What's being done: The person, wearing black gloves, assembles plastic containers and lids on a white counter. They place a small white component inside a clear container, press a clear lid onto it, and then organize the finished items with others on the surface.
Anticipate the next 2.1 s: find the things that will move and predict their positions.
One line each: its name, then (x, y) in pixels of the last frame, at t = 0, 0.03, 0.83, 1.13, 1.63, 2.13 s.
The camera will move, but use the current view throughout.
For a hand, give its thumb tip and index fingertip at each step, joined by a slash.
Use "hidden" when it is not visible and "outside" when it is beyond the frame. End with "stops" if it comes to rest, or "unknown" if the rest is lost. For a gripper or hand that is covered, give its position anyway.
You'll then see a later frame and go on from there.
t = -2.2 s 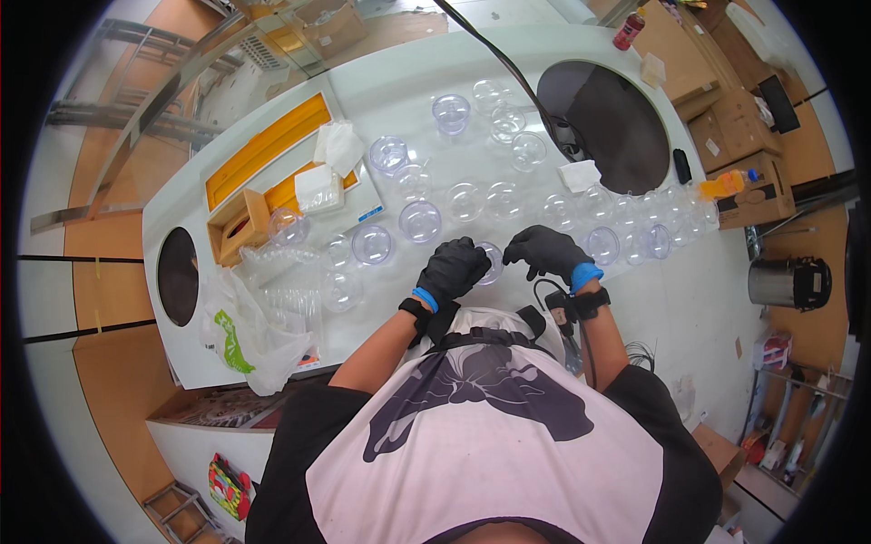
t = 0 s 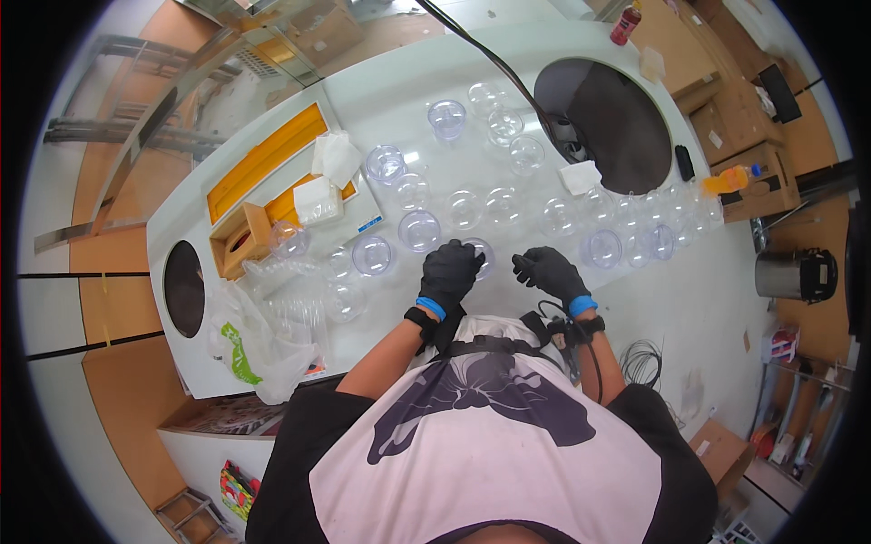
clear container with bluish lid: (475, 258) (469, 255) (449, 198) stops
clear open plastic container: (527, 155) (527, 155) (527, 155) (530, 154) (535, 151) (489, 270)
left hand: (482, 261)/(468, 260) (479, 258)/(464, 258) (470, 256)/(463, 241) (448, 272)/(441, 245) (433, 299)/(431, 275) (459, 264)/(458, 256)
right hand: (513, 259)/(519, 275) (515, 258)/(520, 274) (515, 162)/(533, 157) (494, 160)/(533, 129) (517, 161)/(552, 129) (495, 290)/(473, 225)

